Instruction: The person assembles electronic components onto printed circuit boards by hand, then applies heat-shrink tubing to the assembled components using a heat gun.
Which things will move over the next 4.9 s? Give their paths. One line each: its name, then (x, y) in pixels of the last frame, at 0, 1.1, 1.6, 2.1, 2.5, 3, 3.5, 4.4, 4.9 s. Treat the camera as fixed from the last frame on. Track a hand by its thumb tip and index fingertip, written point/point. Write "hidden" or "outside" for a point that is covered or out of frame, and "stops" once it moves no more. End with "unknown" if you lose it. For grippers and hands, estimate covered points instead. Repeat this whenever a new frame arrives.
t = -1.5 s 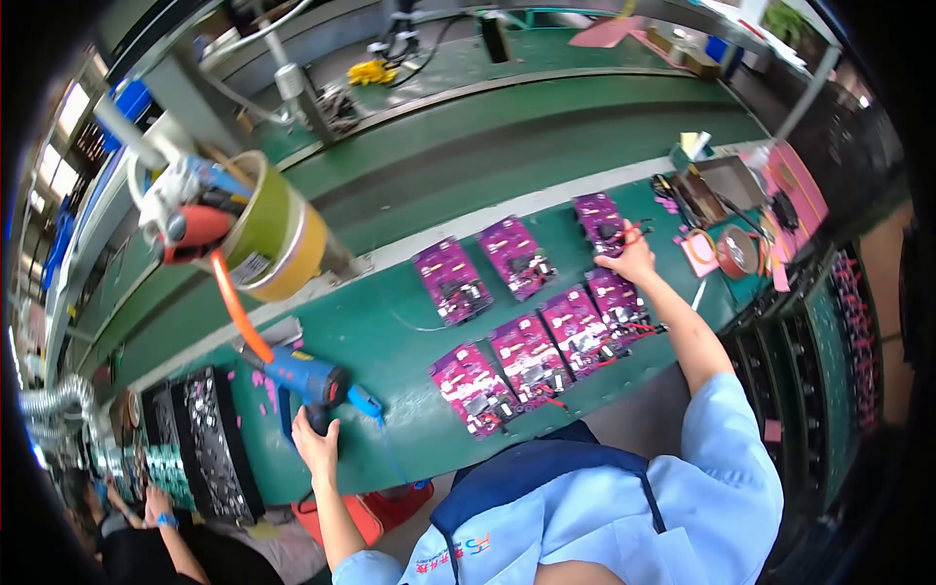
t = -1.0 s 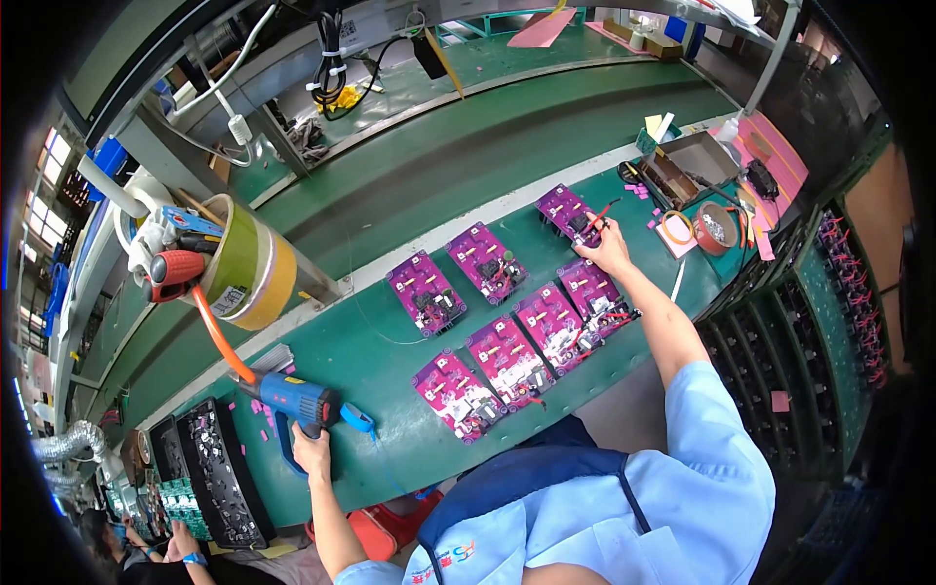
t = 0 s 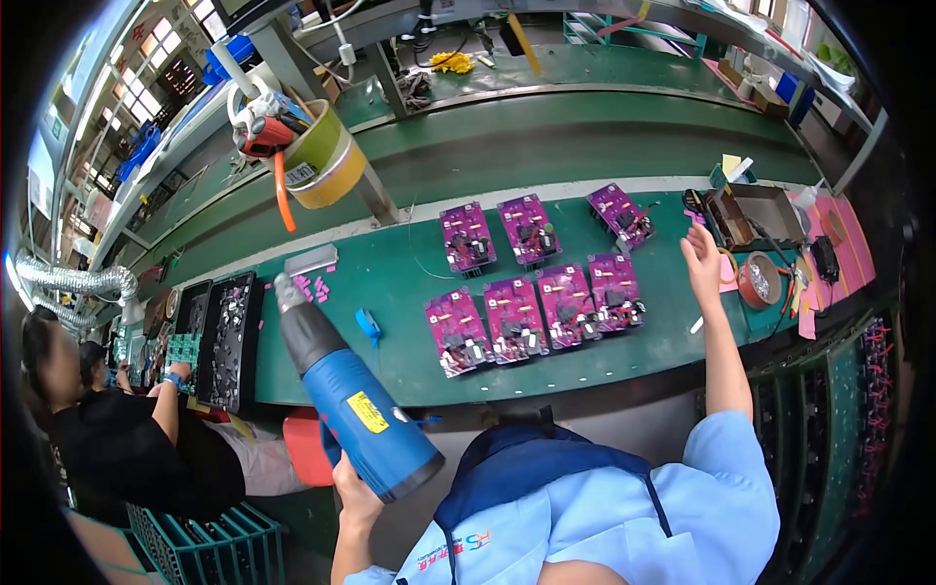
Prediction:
blue heat gun: (358, 409) (766, 270) (737, 210) (735, 244) (722, 283) (683, 318) (666, 320) (692, 314) (666, 221)
left hand: (391, 459)/(371, 439) (392, 388)/(377, 381) (360, 363)/(342, 366) stops
right hand: (677, 245)/(689, 228) (770, 320)/(756, 302) (755, 231)/(737, 241) (746, 288)/(735, 278) (720, 333)/(720, 324) (683, 365)/(691, 337) (664, 368)/(673, 348) (686, 361)/(692, 337) (698, 261)/(688, 256)

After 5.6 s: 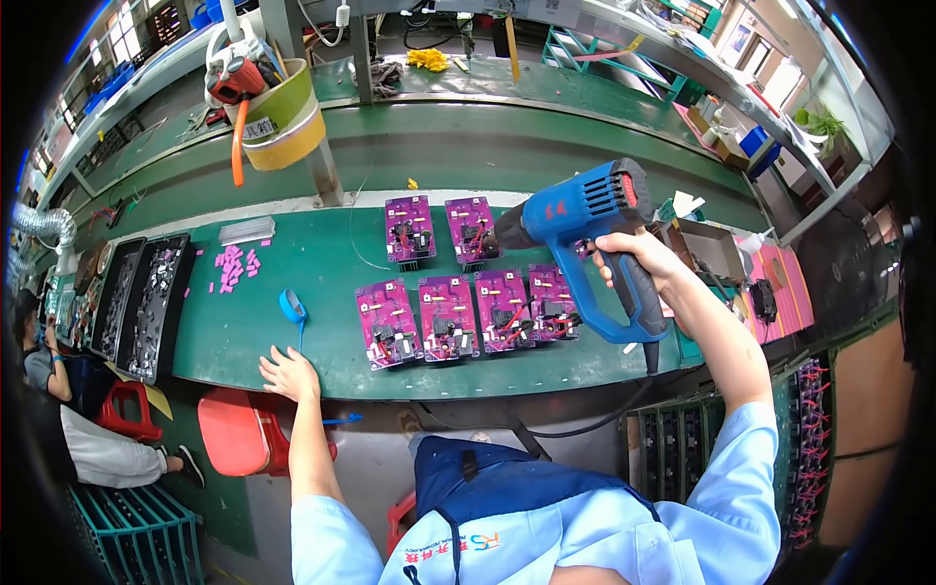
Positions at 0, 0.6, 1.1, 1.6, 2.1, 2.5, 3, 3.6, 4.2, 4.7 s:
blue heat gun: (578, 211) (582, 249) (585, 236) (599, 267) (506, 331) (473, 314) (465, 271) (395, 329) (439, 318) (455, 309)
right hand: (600, 242)/(595, 244) (598, 294)/(596, 294) (603, 275)/(597, 272) (613, 324)/(613, 317) (494, 397)/(508, 350) (460, 372)/(471, 346) (451, 335)/(466, 329) (378, 395)/(391, 361) (422, 388)/(443, 353) (440, 371)/(445, 364)

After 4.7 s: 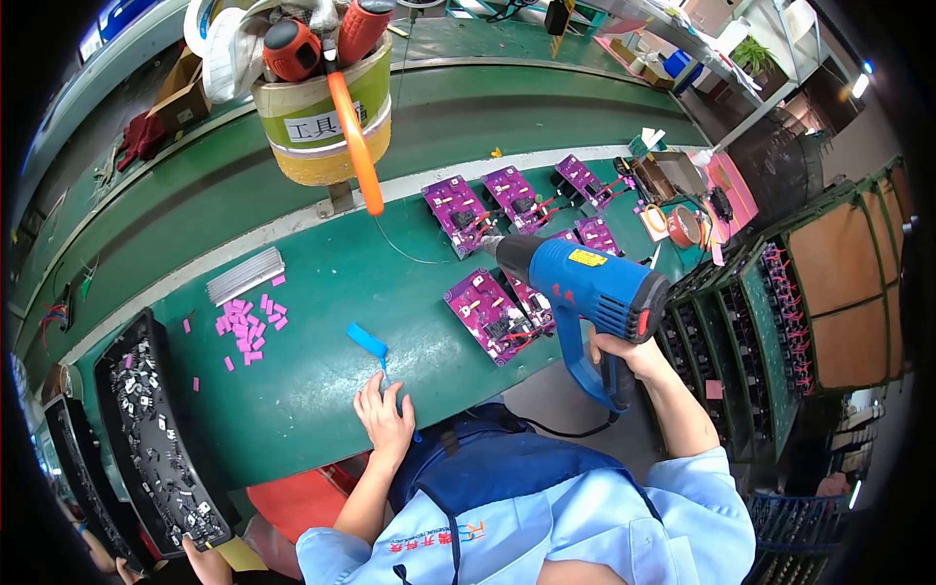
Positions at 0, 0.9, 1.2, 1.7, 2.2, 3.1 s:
blue heat gun: (588, 284) (600, 246) (598, 271) (567, 314) (618, 336) (660, 398)
right hand: (596, 341)/(597, 333) (623, 292)/(611, 282) (614, 321)/(602, 306) (577, 362)/(570, 329) (601, 402)/(603, 376) (728, 564)/(732, 556)

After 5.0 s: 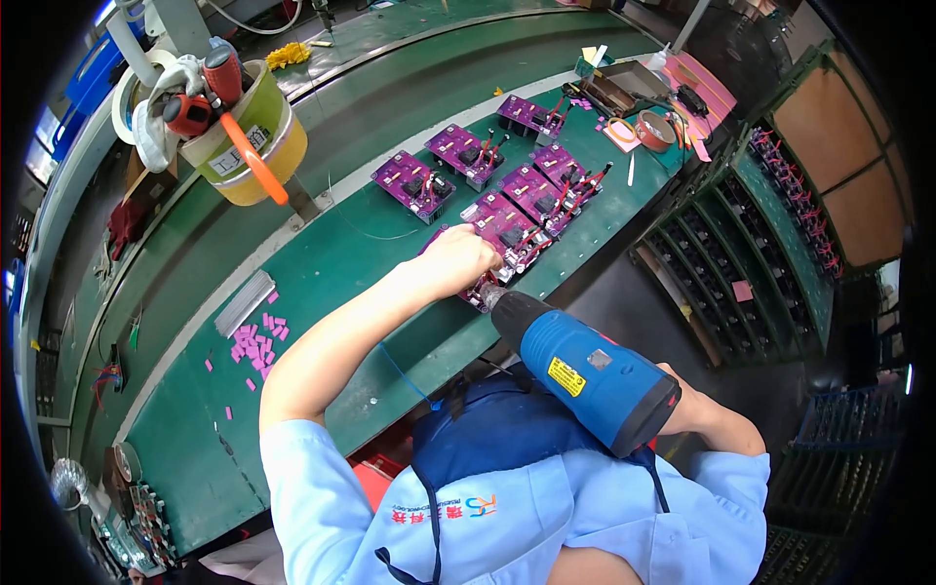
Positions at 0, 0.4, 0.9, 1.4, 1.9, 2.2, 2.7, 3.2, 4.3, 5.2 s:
blue heat gun: (585, 369) (629, 341) (602, 309) (622, 348) (606, 347) (593, 344) (612, 349) (601, 352) (629, 322) (597, 311)
left hand: (478, 272)/(487, 268) (444, 267)/(456, 265) (429, 258)/(436, 256) (467, 250)/(474, 247) (475, 272)/(478, 271) (473, 279)/(482, 274) (490, 281)/(493, 268) (538, 240)/(553, 225) (527, 244)/(521, 232) (548, 198)/(548, 183)
right hand: (617, 430)/(610, 400) (634, 403)/(633, 382) (634, 374)/(625, 347) (637, 403)/(626, 367) (614, 404)/(608, 368) (603, 408)/(602, 380) (612, 409)/(610, 362) (603, 404)/(602, 367) (632, 372)/(632, 330) (600, 371)/(604, 347)

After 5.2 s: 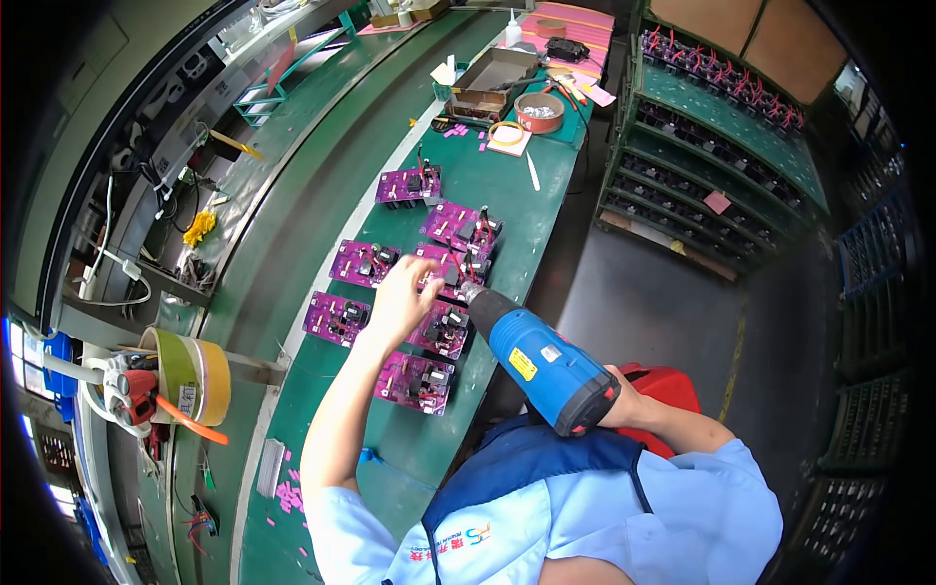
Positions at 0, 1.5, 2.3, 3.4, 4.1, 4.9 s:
blue heat gun: (541, 363) (583, 337) (575, 237) (588, 268) (577, 291) (567, 313)
left hand: (442, 284)/(436, 267) (455, 279)/(455, 269) (458, 294)/(447, 289) (468, 277)/(455, 274) (460, 279)/(451, 271) (468, 245)/(459, 220)
right hand: (567, 420)/(565, 392) (601, 393)/(590, 348) (615, 250)/(577, 240) (631, 299)/(608, 282) (616, 330)/(597, 297) (599, 348)/(591, 311)

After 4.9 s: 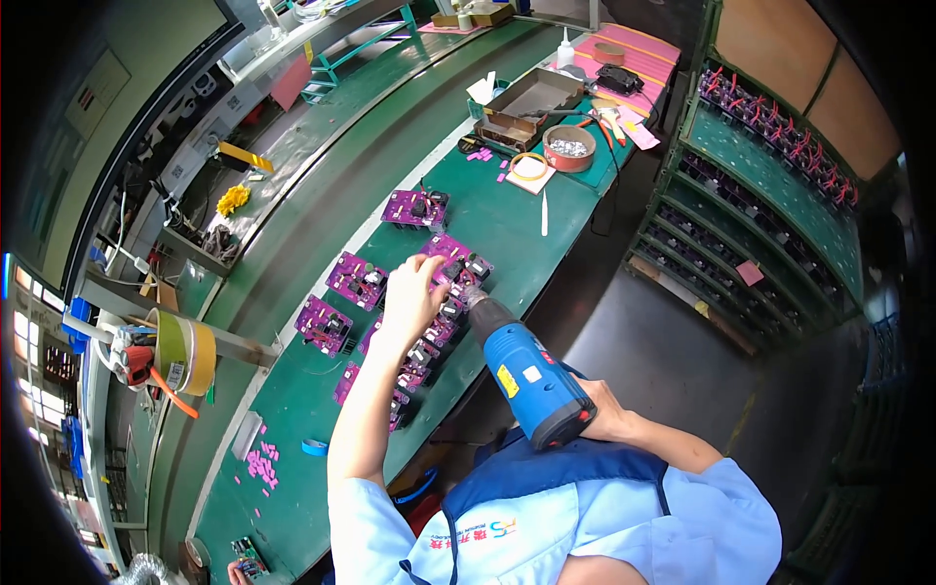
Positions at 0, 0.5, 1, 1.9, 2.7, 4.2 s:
blue heat gun: (528, 377) (519, 373) (536, 375) (573, 315) (540, 320) (543, 321)
left hand: (447, 287)/(442, 261) (457, 267)/(455, 268) (453, 275)/(444, 273) (454, 276)/(446, 273) (430, 267)/(428, 259) (545, 417)/(529, 381)
right hand: (551, 420)/(553, 381) (540, 418)/(546, 382) (557, 420)/(558, 380) (584, 363)/(586, 344) (554, 367)/(555, 353) (602, 401)/(583, 384)

